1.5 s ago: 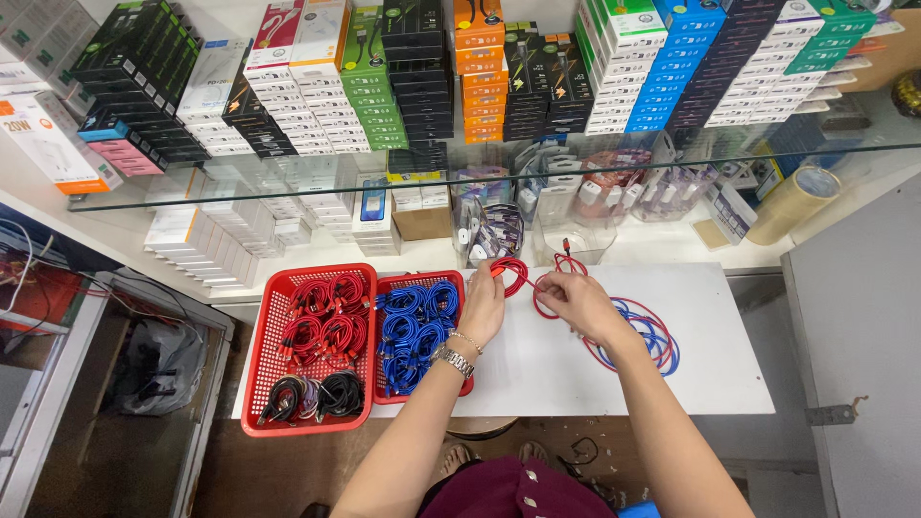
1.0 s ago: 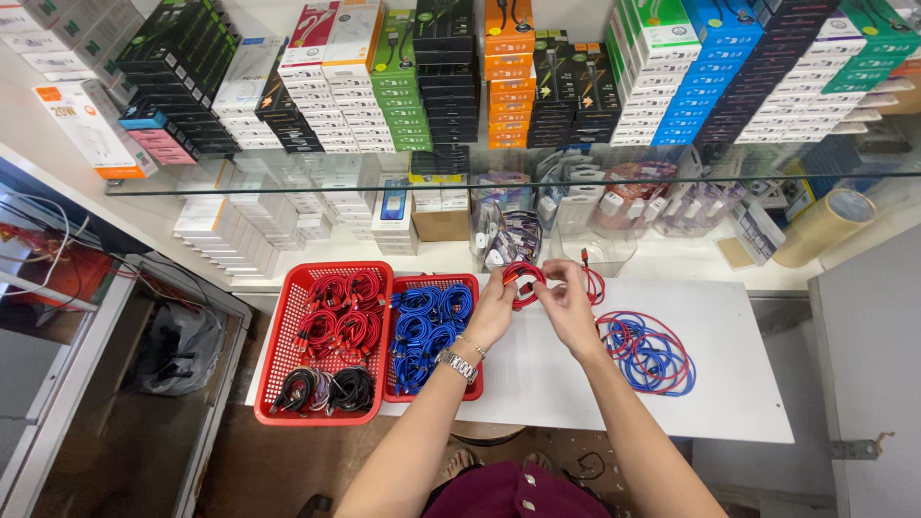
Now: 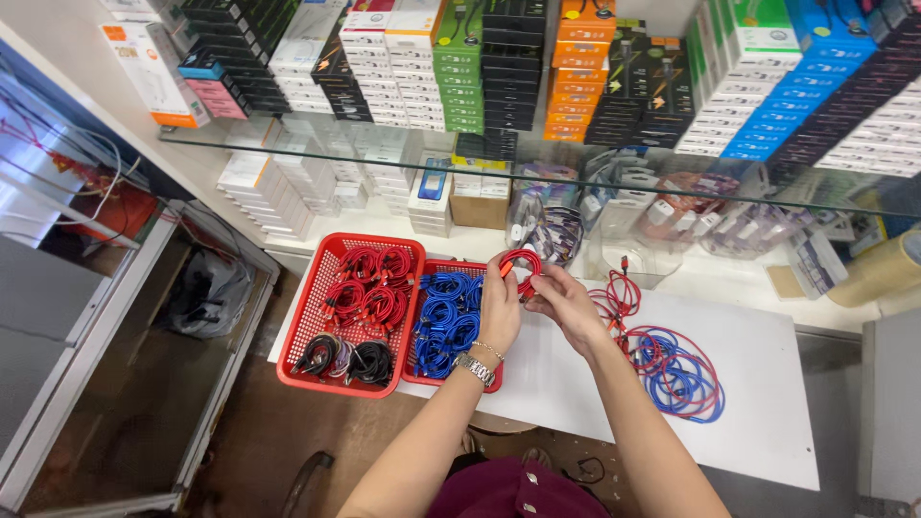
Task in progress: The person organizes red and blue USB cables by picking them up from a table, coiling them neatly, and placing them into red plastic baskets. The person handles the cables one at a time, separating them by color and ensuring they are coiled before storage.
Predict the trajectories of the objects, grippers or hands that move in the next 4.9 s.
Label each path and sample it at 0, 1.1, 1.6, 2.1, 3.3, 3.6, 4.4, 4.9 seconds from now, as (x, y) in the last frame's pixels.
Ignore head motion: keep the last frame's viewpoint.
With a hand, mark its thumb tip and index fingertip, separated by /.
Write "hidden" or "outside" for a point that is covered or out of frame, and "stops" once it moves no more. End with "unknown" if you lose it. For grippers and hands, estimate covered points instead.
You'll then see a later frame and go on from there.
red USB cable: (520, 269) (365, 291) (387, 297) stops
red USB cable: (669, 368) (669, 368) (669, 368) (669, 368) (669, 368) (626, 331) (616, 315) (617, 315)
large red plastic basket: (353, 315) (353, 315) (353, 315) (360, 318) (413, 316) stops
small red plastic basket: (453, 325) (453, 325) (450, 318) (463, 328) (524, 340) stops
left hand: (511, 272)/(506, 254) (339, 293)/(331, 290) (415, 292)/(406, 283) (418, 316)/(416, 298) (588, 321)/(589, 316) (626, 325)/(622, 300) (619, 295)/(628, 295) (531, 263)/(540, 278)
right hand: (537, 282)/(533, 271) (357, 285)/(361, 268) (444, 262)/(449, 253) (505, 316)/(524, 287) (607, 326)/(607, 320) (638, 303)/(630, 288) (646, 273)/(635, 270) (708, 329)/(702, 317)

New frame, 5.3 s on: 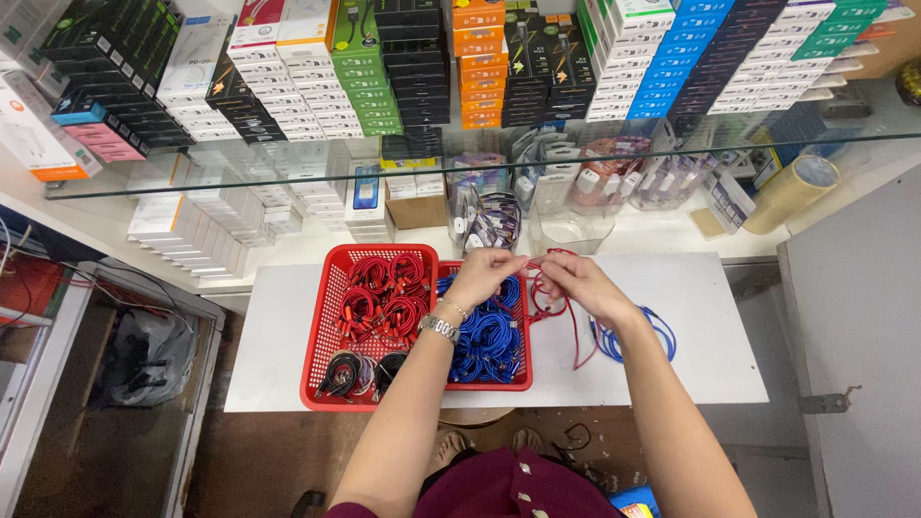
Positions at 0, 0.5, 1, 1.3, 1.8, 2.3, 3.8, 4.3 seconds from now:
red USB cable: (554, 295) (562, 309) (557, 310) (568, 294) (536, 277) (546, 289) (520, 245) (559, 259)
left hand: (524, 261)/(524, 275) (517, 265)/(524, 276) (540, 279)/(552, 290) (560, 300)/(564, 323) (543, 248)/(560, 253) (538, 274)/(551, 300) (457, 228)/(469, 245) (515, 269)/(515, 288)
right hand: (555, 267)/(542, 270) (556, 278)/(552, 266) (564, 276)/(558, 267) (626, 247)/(618, 247) (536, 307)/(527, 319) (573, 262)/(569, 268) (626, 262)/(611, 277) (604, 245)/(588, 258)

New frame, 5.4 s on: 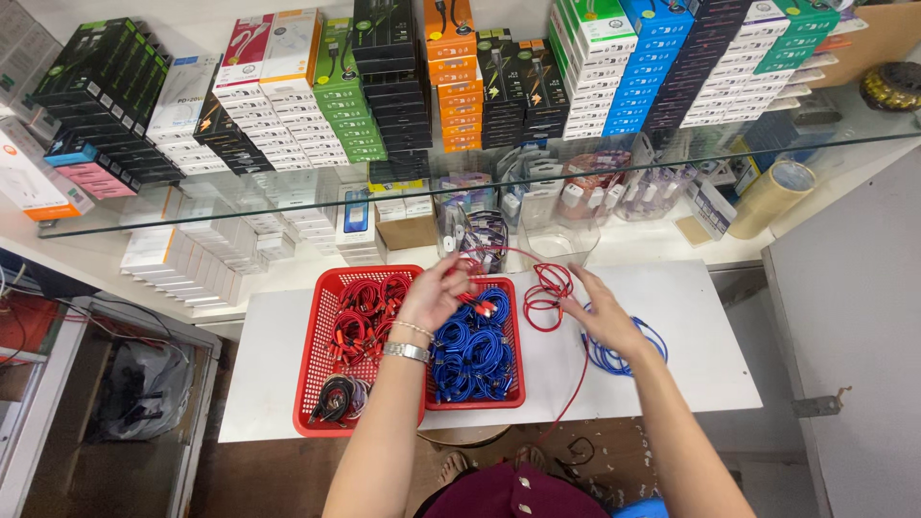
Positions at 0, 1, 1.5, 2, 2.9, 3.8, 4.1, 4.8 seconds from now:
red USB cable: (497, 262) (513, 282) (519, 295) (515, 282) (517, 271) (525, 291) (530, 285) (517, 284)
left hand: (453, 253)/(460, 270) (493, 263)/(503, 285) (511, 286)/(514, 318) (519, 260)/(527, 267) (523, 257)/(534, 266) (533, 286)/(535, 293) (527, 290)/(526, 273) (511, 294)/(510, 280)
right hand: (563, 301)/(571, 269) (537, 291)/(529, 293) (552, 277)/(543, 290) (512, 309)/(513, 330) (517, 298)/(510, 312) (535, 296)/(528, 282) (548, 279)/(546, 269) (525, 295)/(530, 283)

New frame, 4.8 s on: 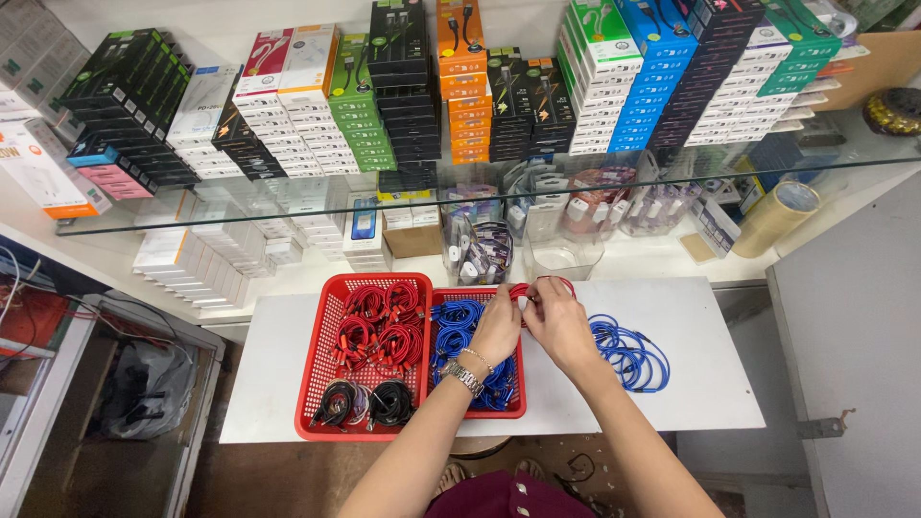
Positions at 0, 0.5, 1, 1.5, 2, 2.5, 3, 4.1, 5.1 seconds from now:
red USB cable: (521, 295) (519, 307) (451, 318) (390, 345) (397, 329) (386, 344) stops
red USB cable: (563, 292) (563, 292) (563, 292) (563, 292) (563, 292) (548, 304) (551, 301) (553, 282) (523, 280)
left hand: (514, 305)/(514, 291) (518, 298)/(513, 288) (448, 307)/(439, 300) (375, 346)/(370, 334) (394, 331)/(390, 320) (513, 309)/(512, 304) (535, 319)/(535, 319) (440, 247)/(449, 266) (498, 254)/(505, 254)
right hand: (529, 306)/(533, 294) (540, 305)/(533, 289) (475, 313)/(472, 302) (407, 335)/(407, 326) (418, 323)/(424, 313) (548, 299)/(551, 296) (547, 327)/(552, 319) (596, 295)/(589, 304) (559, 319)/(556, 318)

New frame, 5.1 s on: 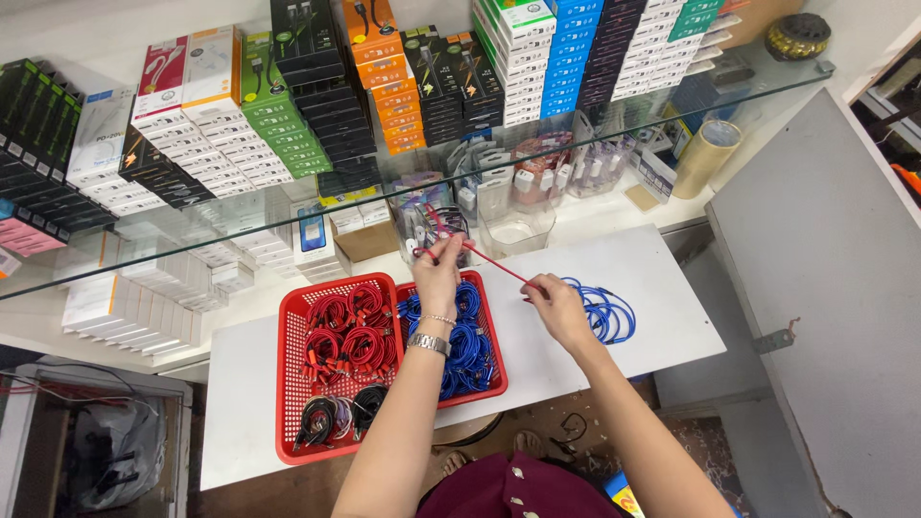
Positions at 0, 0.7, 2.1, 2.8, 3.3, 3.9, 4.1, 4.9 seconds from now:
red USB cable: (486, 259) (523, 274) (501, 269) (506, 269) (501, 246) (500, 259) (539, 271) (582, 324)
left hand: (458, 238)/(465, 237) (514, 277)/(514, 273) (498, 258)/(502, 262) (498, 243)/(498, 257) (476, 226)/(477, 243) (514, 256)/(512, 267) (512, 260)/(510, 278) (542, 290)/(527, 289)
right hand: (529, 290)/(527, 291) (541, 255)/(522, 263) (517, 282)/(515, 267) (522, 298)/(513, 308) (576, 285)/(568, 299) (541, 285)/(532, 274) (559, 289)/(550, 288) (593, 287)/(589, 277)

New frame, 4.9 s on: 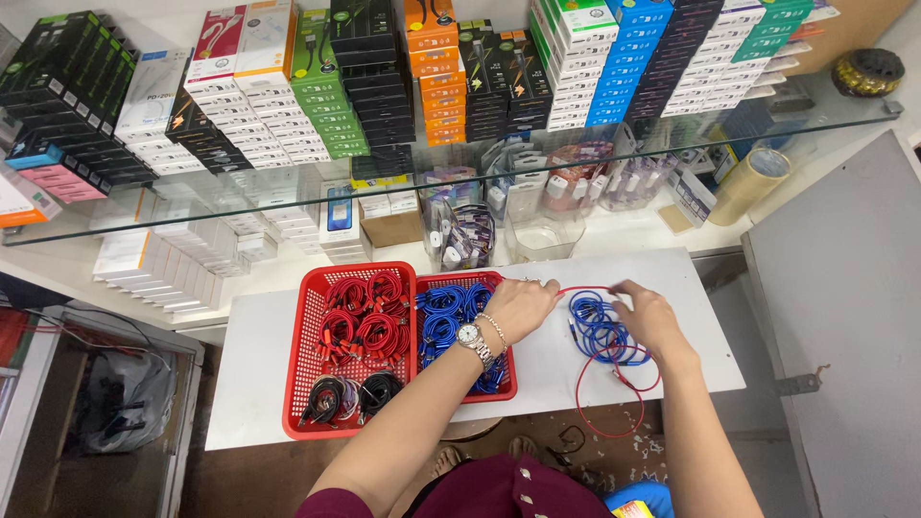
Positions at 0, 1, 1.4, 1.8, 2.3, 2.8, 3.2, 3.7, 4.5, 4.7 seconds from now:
red USB cable: (597, 338) (537, 273) (514, 294) (547, 297) (522, 277) (547, 305) (528, 267) (540, 315) (539, 307) (550, 308)
left hand: (560, 299)/(544, 296) (515, 262)/(529, 271) (521, 260)/(530, 271) (541, 282)/(546, 310) (531, 248)/(549, 252) (548, 290)/(548, 319) (521, 234)/(540, 244) (553, 302)/(540, 333) (548, 290)/(542, 323) (563, 291)/(563, 318)
right hand: (612, 302)/(609, 291) (582, 264)/(567, 264) (517, 330)/(506, 348) (586, 264)/(577, 276) (528, 327)/(512, 338) (602, 260)/(590, 268) (535, 310)/(519, 319) (606, 282)/(597, 293) (587, 291)/(574, 305) (599, 285)/(589, 295)

